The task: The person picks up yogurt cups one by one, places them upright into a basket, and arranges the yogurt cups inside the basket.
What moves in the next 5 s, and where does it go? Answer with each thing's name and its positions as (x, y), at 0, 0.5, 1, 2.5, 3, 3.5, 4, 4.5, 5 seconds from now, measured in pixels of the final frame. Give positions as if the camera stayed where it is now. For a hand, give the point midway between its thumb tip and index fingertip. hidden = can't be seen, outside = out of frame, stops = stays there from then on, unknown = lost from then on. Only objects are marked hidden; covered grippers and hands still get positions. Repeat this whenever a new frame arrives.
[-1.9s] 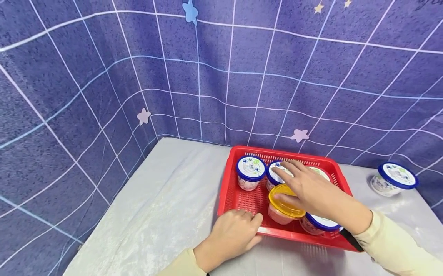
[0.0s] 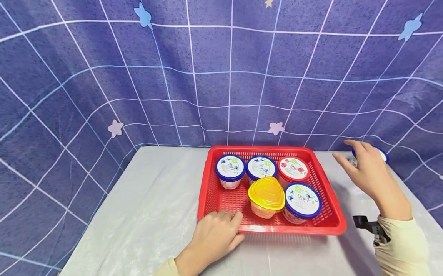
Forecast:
large blue-lidded yogurt cup: (367, 156) (362, 158) (361, 158) (361, 158) (361, 159) (368, 160) (367, 160) (365, 152) (355, 148)
right hand: (337, 148) (355, 145) (355, 143) (357, 147) (356, 149) (362, 149) (362, 147) (361, 143) (349, 139)

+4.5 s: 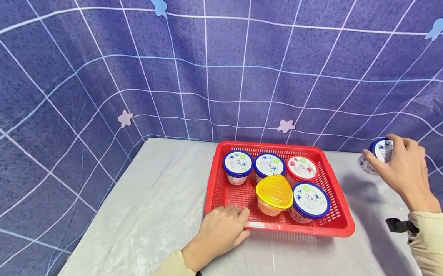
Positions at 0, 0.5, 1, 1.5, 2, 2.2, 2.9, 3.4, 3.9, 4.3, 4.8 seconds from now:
large blue-lidded yogurt cup: (377, 155) (367, 150) (348, 145) (329, 147) (313, 147) (306, 147) (282, 153) (258, 164) (245, 175) (237, 184) (232, 190)
right hand: (374, 145) (362, 141) (341, 135) (318, 136) (301, 139) (294, 140) (264, 151) (237, 165) (225, 176) (217, 184) (212, 192)

